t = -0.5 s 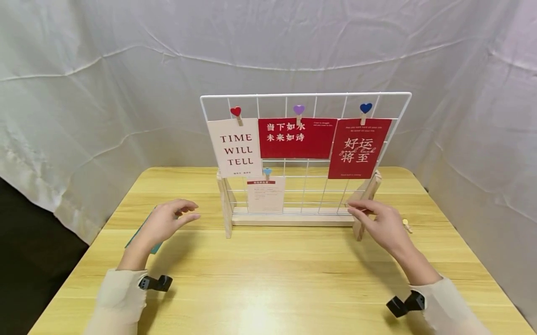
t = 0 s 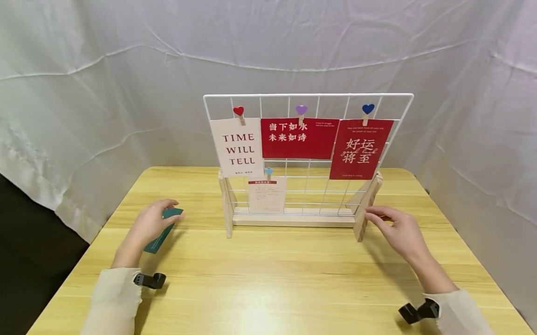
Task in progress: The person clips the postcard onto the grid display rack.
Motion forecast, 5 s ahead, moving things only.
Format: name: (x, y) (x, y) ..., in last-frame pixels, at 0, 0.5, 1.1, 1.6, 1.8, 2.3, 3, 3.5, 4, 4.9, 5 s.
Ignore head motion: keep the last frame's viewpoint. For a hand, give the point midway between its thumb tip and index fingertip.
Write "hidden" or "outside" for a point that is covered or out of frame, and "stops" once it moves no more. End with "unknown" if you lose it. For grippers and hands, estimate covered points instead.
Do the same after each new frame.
dark green postcard: (162, 232) (162, 232) (167, 223) (165, 222) (165, 222) (164, 225) (162, 229) (164, 228) (170, 224) (175, 221) (176, 221)
yellow heart clothespin: (407, 225) (407, 225) (407, 225) (404, 222) (404, 222) (405, 223) (405, 224) (403, 227) (396, 222) stops
left hand: (182, 210) (169, 217) (157, 225) (154, 229) (153, 229) (152, 231) (149, 236) (148, 239) (152, 231) (152, 217) (152, 217)
right hand: (368, 212) (386, 213) (406, 214) (408, 217) (407, 219) (405, 221) (405, 223) (403, 224) (397, 218) (392, 216) (392, 215)

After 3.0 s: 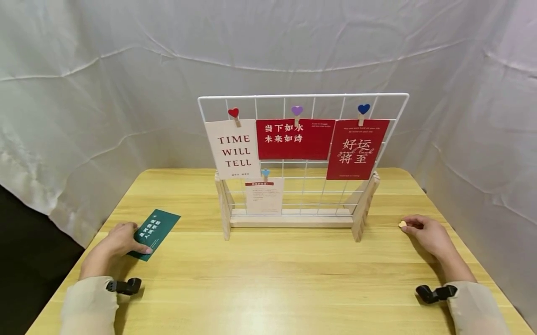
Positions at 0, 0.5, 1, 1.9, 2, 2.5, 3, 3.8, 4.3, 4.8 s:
dark green postcard: (154, 234) (156, 233) (161, 229) (162, 226) (162, 227) (166, 233) (186, 240) (227, 234) (250, 227) (268, 218)
yellow heart clothespin: (403, 224) (400, 227) (393, 222) (391, 222) (391, 222) (391, 222) (390, 221) (382, 220) (377, 214) (365, 211)
left hand: (146, 239) (145, 242) (148, 234) (148, 220) (148, 220) (150, 222) (169, 221) (206, 216) (229, 213) (247, 208)
right hand: (403, 222) (401, 223) (395, 218) (389, 216) (389, 214) (389, 215) (390, 214) (383, 213) (377, 208) (366, 205)

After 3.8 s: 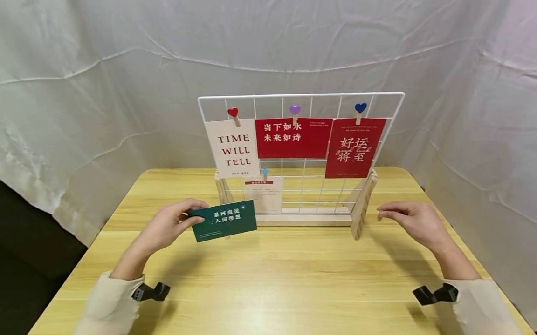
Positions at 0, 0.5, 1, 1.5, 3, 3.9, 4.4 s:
dark green postcard: (223, 221) (244, 218) (261, 213) (276, 211) (303, 204) (310, 201) (311, 202)
yellow heart clothespin: (379, 217) (373, 211) (361, 208) (347, 202) (318, 191) (312, 188) (311, 190)
left hand: (207, 215) (229, 212) (247, 207) (263, 204) (294, 196) (298, 192) (298, 191)
right hand: (381, 211) (375, 206) (364, 203) (349, 198) (320, 186) (313, 183) (311, 185)

